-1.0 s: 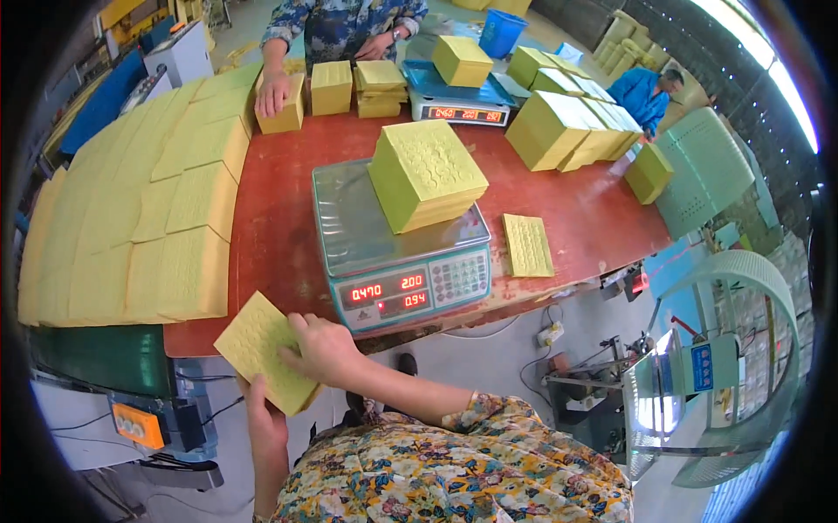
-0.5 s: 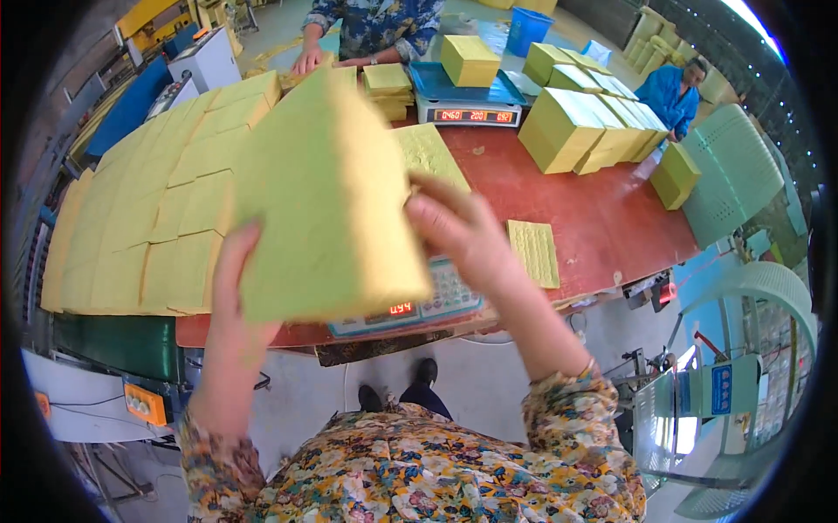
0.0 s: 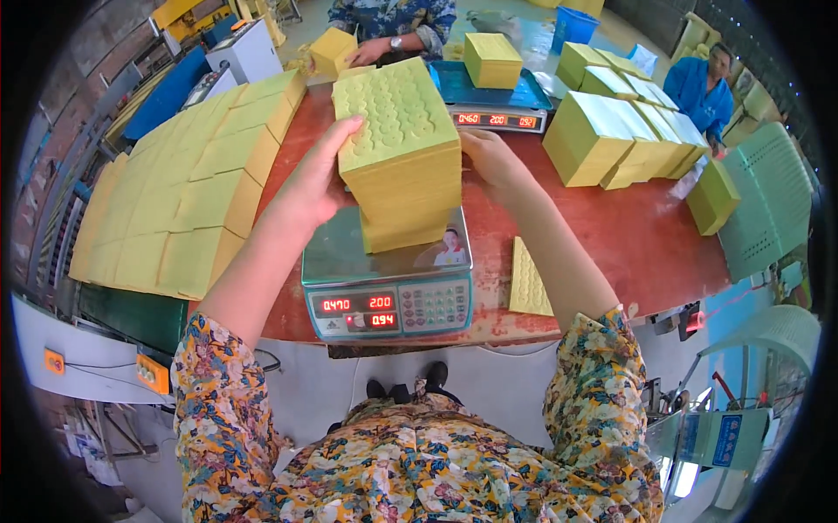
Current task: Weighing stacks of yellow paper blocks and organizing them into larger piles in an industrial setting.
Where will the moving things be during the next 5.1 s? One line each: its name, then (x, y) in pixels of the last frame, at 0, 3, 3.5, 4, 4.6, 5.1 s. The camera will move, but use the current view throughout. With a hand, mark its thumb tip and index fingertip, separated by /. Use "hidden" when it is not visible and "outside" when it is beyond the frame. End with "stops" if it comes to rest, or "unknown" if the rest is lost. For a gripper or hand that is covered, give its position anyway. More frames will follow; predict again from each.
yellow embossed paper block: (397, 131) (395, 131) (395, 131) (395, 131) (393, 162) (403, 159)
yellow embossed paper block: (407, 217) (407, 217) (407, 217) (407, 217) (409, 245) (414, 242)
left hand: (359, 116)/(378, 124) (132, 179)/(149, 109) (159, 169)/(181, 114) (163, 211)/(184, 156) (350, 209)/(364, 202) (349, 212)/(367, 205)

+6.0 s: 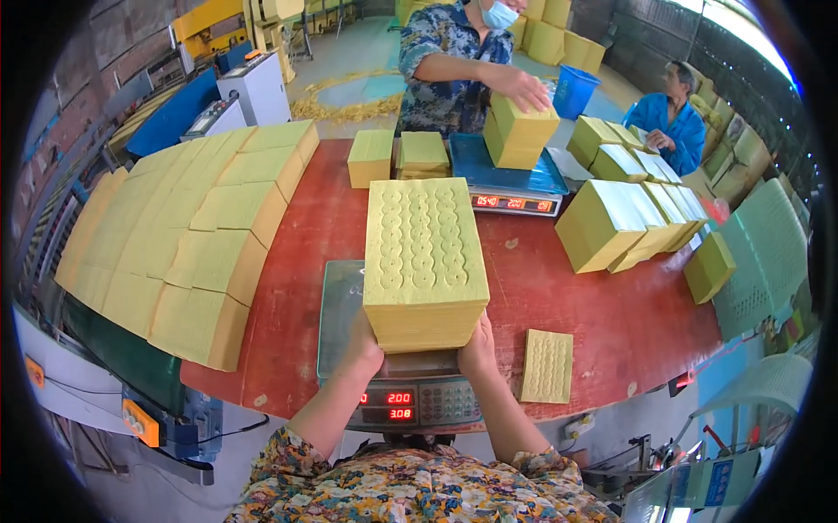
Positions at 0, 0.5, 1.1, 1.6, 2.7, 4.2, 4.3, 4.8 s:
yellow embossed paper block: (424, 255) (471, 316) (479, 344) (593, 349) (684, 270) (693, 271) stops
yellow embossed paper block: (424, 339) hidden hidden hidden (671, 307) hidden hidden (684, 286)
yellow embossed paper block: (223, 263) (223, 263) (223, 263) (223, 263) (223, 263) (223, 263) (223, 263) (220, 332)
left hand: (389, 307)/(387, 290) (428, 365)/(428, 340) (437, 397)/(441, 372) (548, 380)/(547, 361) (674, 279)/(662, 274) (265, 421)/(228, 399) (205, 378)/(188, 360) (217, 336)/(207, 319)
right hand: (472, 303)/(460, 285) (502, 378)/(505, 354) (525, 399)/(514, 380) (623, 386)/(604, 373) (698, 304)/(692, 299) (383, 375)/(372, 337) (286, 362)/(277, 332) (236, 333)/(241, 305)

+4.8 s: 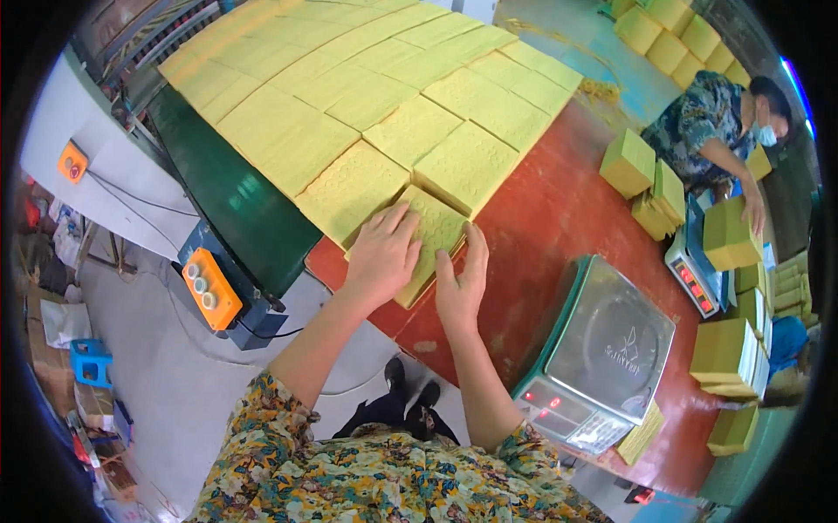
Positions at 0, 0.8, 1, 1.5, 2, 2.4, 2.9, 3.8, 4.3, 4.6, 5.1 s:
yellow embossed paper block: (424, 243) (427, 370) (487, 383) (656, 369) (660, 339) (645, 335) stops
yellow embossed paper block: (466, 166) (466, 166) (466, 166) (466, 166) (466, 166) (466, 166) (466, 166) (468, 194) (471, 315) (448, 341) (447, 411)
left hand: (416, 245)/(414, 217) (401, 381)/(399, 339) (424, 408)/(434, 337) (605, 334)/(632, 343) (605, 359)/(606, 318) (620, 373)/(636, 338) (612, 378)/(636, 337) (460, 222)/(455, 190) (417, 298)/(449, 279) (389, 363)/(384, 337) (402, 420)/(405, 387)
right hand: (447, 256)/(472, 228) (445, 409)/(441, 382) (504, 433)/(507, 401) (655, 395)/(674, 374) (652, 374)/(666, 357) (650, 376)/(662, 357) (656, 391)/(670, 368) (488, 172)/(495, 167) (497, 301)/(518, 277) (468, 349)/(492, 332) (474, 427)/(493, 391)

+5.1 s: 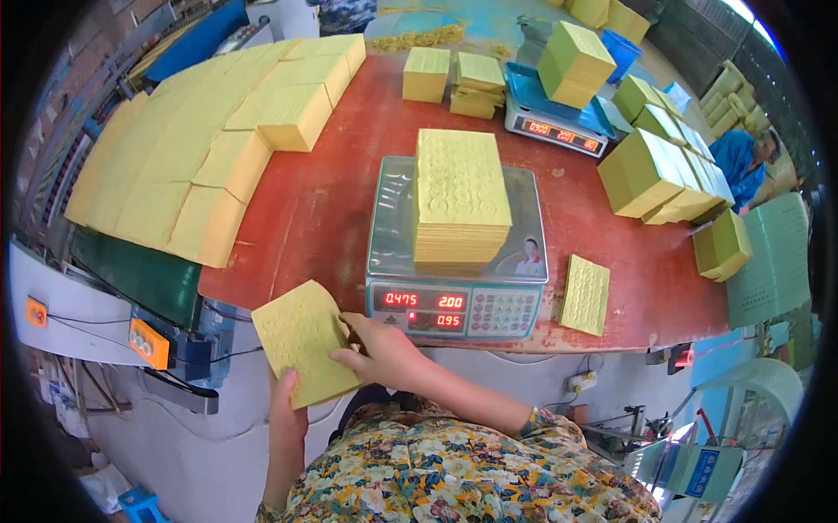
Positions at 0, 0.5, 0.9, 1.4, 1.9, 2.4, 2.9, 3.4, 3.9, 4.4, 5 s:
yellow embossed paper block: (460, 196) (460, 196) (460, 196) (460, 196) (455, 236) (465, 217) stops
yellow embossed paper block: (308, 345) (459, 136) (471, 137) (470, 142) (470, 141) (485, 128) (474, 127) stops
left hand: (290, 373)/(292, 348) (400, 135)/(415, 131) (434, 119)/(432, 126) (436, 119)/(434, 135) (388, 157)/(410, 155) (417, 144)/(439, 145) (380, 221)/(413, 191) (368, 242)/(419, 209) (409, 216)/(428, 184) (463, 145)/(469, 121) (460, 140)/(468, 130)
right hand: (340, 353)/(350, 316) (526, 148)/(496, 150) (519, 142)/(494, 151) (513, 149)/(489, 158) (521, 179)/(504, 162) (529, 180)/(507, 165) (554, 266)/(526, 230) (563, 280)/(528, 245) (558, 277)/(528, 247) (554, 264)/(514, 237) (537, 255)/(503, 232)

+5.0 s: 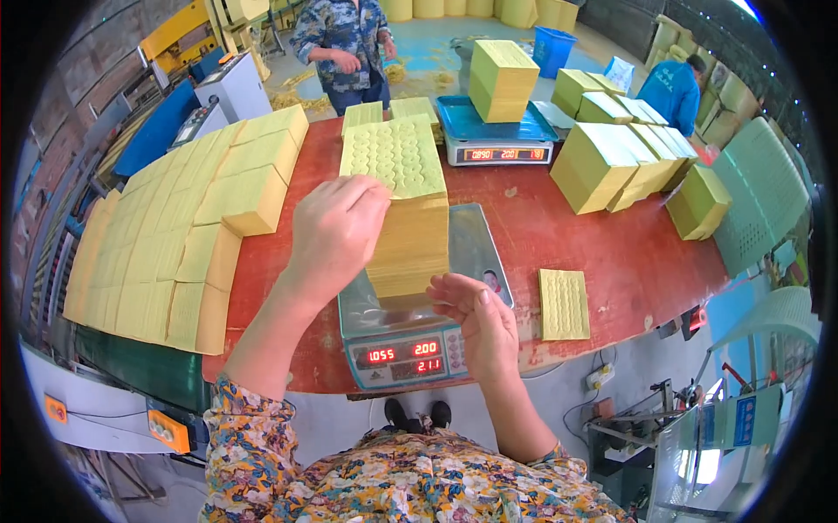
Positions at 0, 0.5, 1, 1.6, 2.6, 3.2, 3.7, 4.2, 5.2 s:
thin bunch of yellow sheets: (390, 160) (453, 257) (574, 302) (560, 305) (563, 301) (564, 300) (564, 300) (564, 300) hidden
yellow embossed paper sheet: hidden hidden hidden hidden hidden hidden (396, 166) (394, 165) (572, 307)
left hand: (383, 209)/(385, 200) (430, 335)/(437, 313) (539, 323)/(542, 325) (531, 331)/(527, 323) (541, 328)/(539, 324) (479, 294)/(486, 278) (370, 222)/(371, 206) (367, 205)/(366, 202) (548, 331)/(547, 329)
right hand: (483, 292)/(450, 277) (490, 304)/(486, 270) (589, 329)/(589, 316) (581, 321)/(581, 307) (584, 323)/(584, 305) (539, 285)/(538, 266) (450, 211)/(450, 194) (460, 202)/(462, 184) (592, 325)/(597, 311)

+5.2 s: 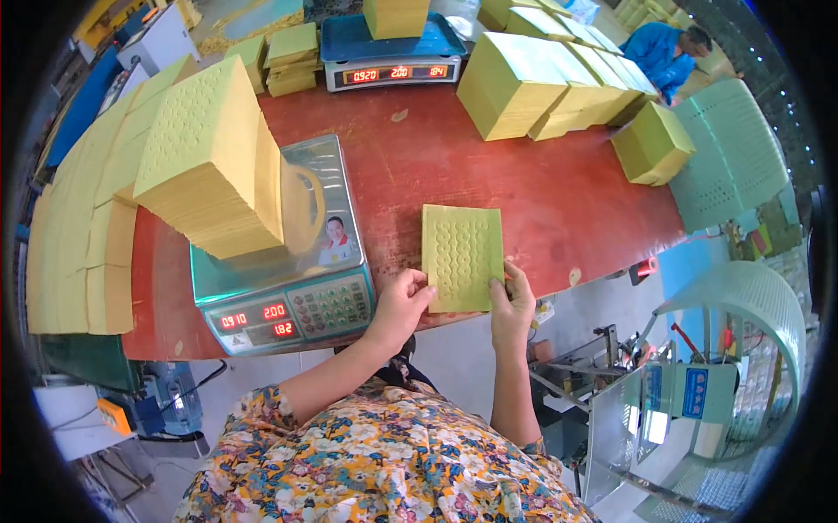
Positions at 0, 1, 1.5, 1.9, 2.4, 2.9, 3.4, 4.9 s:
yellow embossed paper block: (251, 216) (251, 216) (251, 216) (251, 216) (252, 242) (321, 281) hidden (641, 154)
yellow embossed paper block: (200, 148) (200, 148) (200, 148) (200, 148) (235, 152) (347, 184) (553, 202) (655, 133)
yellow embossed paper sheet: (462, 259) (460, 248) stops
left hand: (430, 287)/(431, 284) (428, 271)/(423, 256) (442, 288)/(440, 269) (174, 260)/(173, 240) (213, 197)/(230, 184) (286, 219)/(308, 201) (486, 221)/(486, 211) (619, 183)/(607, 186)
right hand: (492, 281)/(499, 263) (485, 270)/(493, 245) (479, 264)/(480, 246) (342, 213)/(336, 179) (298, 190)/(300, 172) (395, 253)/(399, 228) (564, 243)/(553, 227) (617, 204)/(616, 197)

